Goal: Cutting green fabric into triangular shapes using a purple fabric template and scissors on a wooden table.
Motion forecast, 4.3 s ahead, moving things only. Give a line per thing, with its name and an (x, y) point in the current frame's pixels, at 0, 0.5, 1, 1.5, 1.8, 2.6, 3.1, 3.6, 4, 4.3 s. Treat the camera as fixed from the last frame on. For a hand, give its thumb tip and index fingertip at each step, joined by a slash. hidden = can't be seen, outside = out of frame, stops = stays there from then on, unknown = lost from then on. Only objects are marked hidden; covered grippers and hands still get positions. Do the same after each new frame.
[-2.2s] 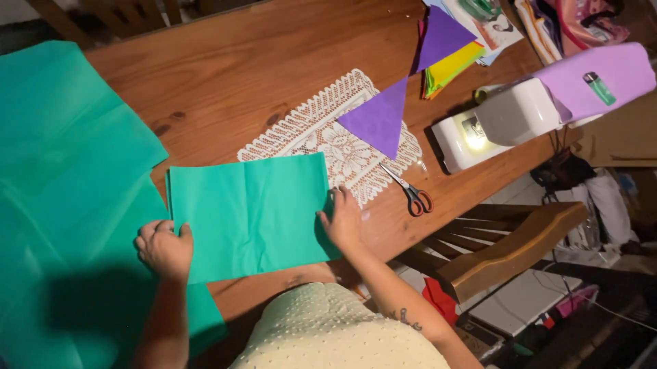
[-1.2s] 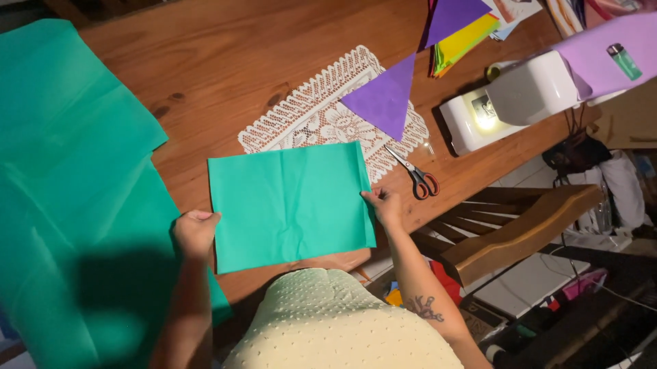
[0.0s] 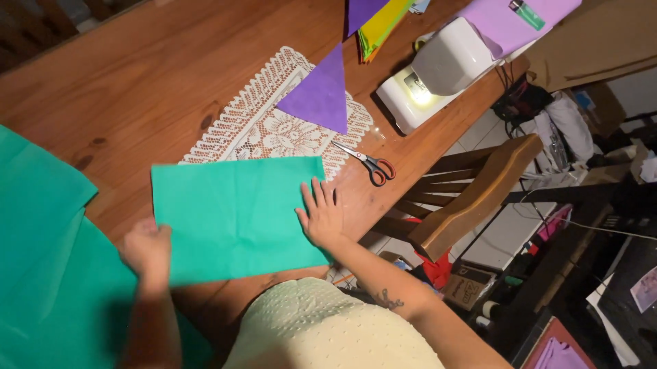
folded green fabric piece: (241, 217) (224, 187) (225, 191) (227, 190) (227, 190) (244, 216) (239, 227) (225, 218) (218, 215) (216, 218)
left hand: (161, 228)/(157, 227) (164, 139)/(165, 128) (170, 142)/(167, 137) (293, 272)/(285, 247) (294, 276)/(291, 253) (288, 285)/(286, 280) (242, 282)/(246, 268) (220, 291)/(211, 297) (209, 269)/(204, 284) (203, 264)/(203, 283)
right hand: (296, 208)/(301, 183) (280, 237)/(275, 212) (276, 270)/(264, 228) (282, 244)/(266, 223) (304, 228)/(290, 213) (305, 274)/(309, 271) (284, 252)/(297, 246) (224, 194)/(225, 189) (213, 187)/(209, 180) (207, 187)/(212, 180)

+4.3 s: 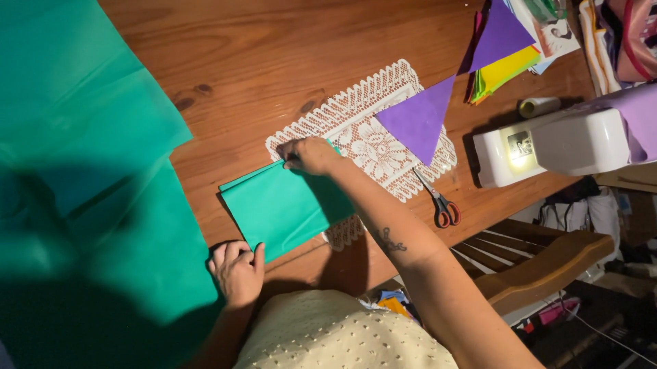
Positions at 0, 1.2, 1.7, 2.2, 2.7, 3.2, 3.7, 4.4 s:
purple fabric triangle template: (420, 119) (420, 119) (420, 119) (421, 117) (348, 219) (298, 191) (304, 191) (309, 191)
left hand: (262, 245)/(253, 262) (298, 205)/(285, 182) (313, 208)/(298, 173) (316, 210)/(303, 176) (312, 214)/(300, 176) (300, 211)/(291, 182) (295, 200)/(290, 178) (290, 197)/(289, 177)
right hand: (284, 168)/(289, 162) (279, 193)/(272, 170) (312, 173)/(310, 147) (402, 144)/(406, 136) (347, 224)/(344, 205) (325, 191)/(333, 173) (333, 193)/(345, 170) (309, 199)/(311, 170)

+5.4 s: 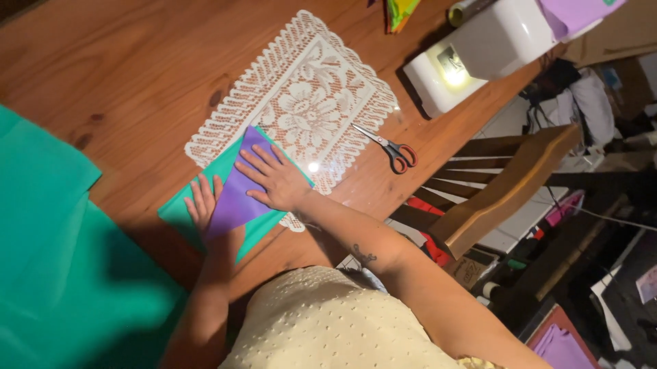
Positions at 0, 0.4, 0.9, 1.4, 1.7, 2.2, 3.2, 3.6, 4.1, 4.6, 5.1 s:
folded green fabric piece: (232, 195) (232, 195) (232, 195) (232, 195) (232, 195) (232, 195) (234, 205) (233, 205) (271, 226) stops
purple fabric triangle template: (250, 183) (252, 186) (250, 182) (250, 189) (250, 189) (250, 189) (252, 193) (252, 194) (290, 218) stops
left hand: (223, 198)/(217, 176) (179, 225)/(169, 200) (267, 185)/(260, 167) (268, 162)/(264, 144) (280, 169)/(266, 145) (295, 184)/(280, 157) (290, 177)/(271, 153) (289, 178)/(271, 152) (327, 208)/(314, 181) (335, 214)/(317, 183) (334, 215)/(315, 184)
right hand: (246, 195)/(235, 164) (244, 204)/(234, 165) (251, 197)/(241, 169) (270, 202)/(267, 174) (286, 220)/(289, 186) (391, 166)/(400, 151) (307, 197)/(315, 192) (301, 198)/(314, 191) (334, 229)/(337, 226) (394, 166)/(398, 156) (394, 163)/(407, 163)

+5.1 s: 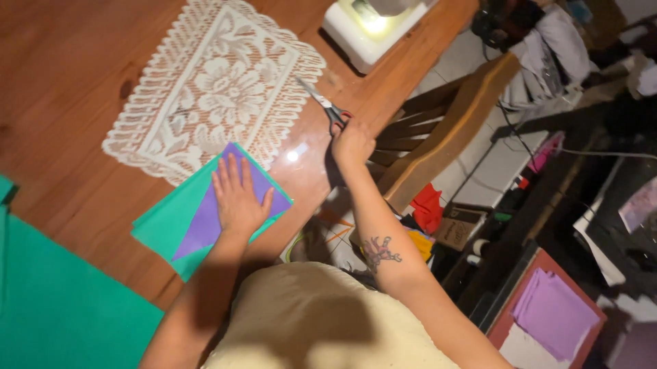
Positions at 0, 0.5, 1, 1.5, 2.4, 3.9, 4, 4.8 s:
folded green fabric piece: (210, 210) (210, 210) (210, 210) (210, 210) (216, 209) (235, 219) stops
purple fabric triangle template: (230, 202) (230, 202) (230, 202) (230, 202) (235, 202) (252, 214) stops
scissors with black and red handles: (331, 110) (331, 107) (327, 232) (314, 227) (317, 225) (314, 228) (315, 229) (303, 220)
left hand: (272, 191)/(244, 161) (271, 190)/(243, 161) (276, 196)/(247, 164) (282, 201)/(248, 164) (274, 200)/(252, 164) (287, 216)/(273, 179) stops
right hand: (333, 129)/(348, 126) (329, 126)/(339, 127) (323, 247)/(337, 250) (312, 247)/(329, 250) (318, 241)/(326, 249) (317, 246)/(321, 250) (319, 246)/(321, 252) (304, 235)/(308, 241)

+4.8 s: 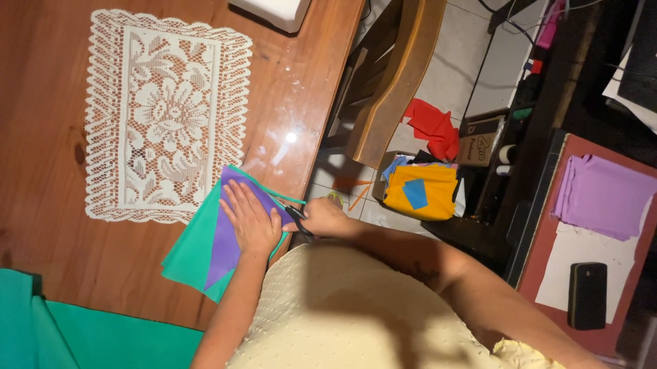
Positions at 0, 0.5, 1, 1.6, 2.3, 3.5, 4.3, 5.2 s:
folded green fabric piece: (226, 234) (225, 235) (225, 236) (225, 235) (224, 236) (226, 236) (219, 235) (212, 228)
scissors with black and red handles: (287, 211) (284, 209) (278, 206) (271, 201) (261, 194) (294, 194) (280, 176) (233, 177)
thin green fabric strip: (283, 198) (283, 198) (283, 198) (283, 198) (270, 177) (302, 161) stops
left hand: (275, 211)/(244, 184) (275, 211)/(243, 184) (274, 212)/(242, 185) (274, 212)/(241, 185) (275, 212)/(241, 185) (277, 212)/(245, 185) (280, 227)/(262, 190) (277, 235)/(272, 198)
right hand: (295, 224)/(304, 227) (288, 220)/(300, 228) (284, 218)/(295, 226) (277, 214)/(288, 221) (267, 206)/(278, 213) (293, 211)/(308, 207) (291, 188)/(285, 169) (259, 177)/(252, 163)

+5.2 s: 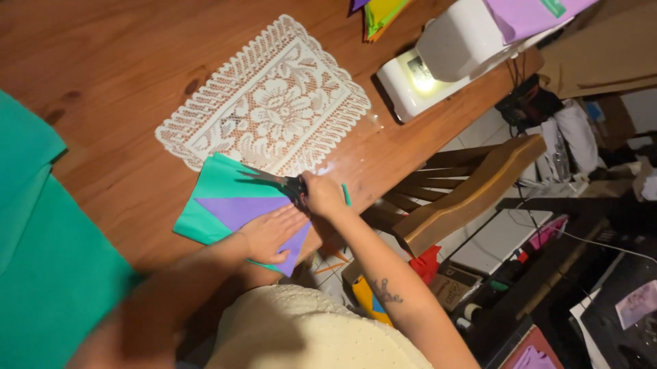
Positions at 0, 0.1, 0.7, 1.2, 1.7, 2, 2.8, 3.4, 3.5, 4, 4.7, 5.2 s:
folded green fabric piece: (241, 212) (243, 204) (248, 196) (249, 199) (252, 199) (254, 199) (260, 195) (261, 196) (260, 196) (265, 194) (268, 193) (271, 194)
scissors with black and red handles: (284, 183) (295, 186) (305, 199) (321, 220) (344, 266) (343, 257) (331, 265) (332, 271) (332, 279) (325, 271) (321, 267) (328, 274)
left hand: (287, 254)/(305, 221) (278, 256)/(304, 227) (285, 231)/(288, 207) (279, 218)/(269, 197) (293, 226)/(269, 196) (295, 227)/(269, 196) (296, 229)/(275, 195) (294, 227)/(276, 195) stops
right hand: (305, 198)/(306, 184) (309, 202)/(313, 191) (312, 219)/(320, 208) (317, 239)/(332, 236) (341, 284)/(354, 284) (342, 276)/(355, 279) (334, 278)/(338, 287) (332, 294)/(331, 295) (334, 307)/(328, 301) (326, 293)/(324, 303) (321, 283)/(317, 294) (329, 290)/(327, 304)

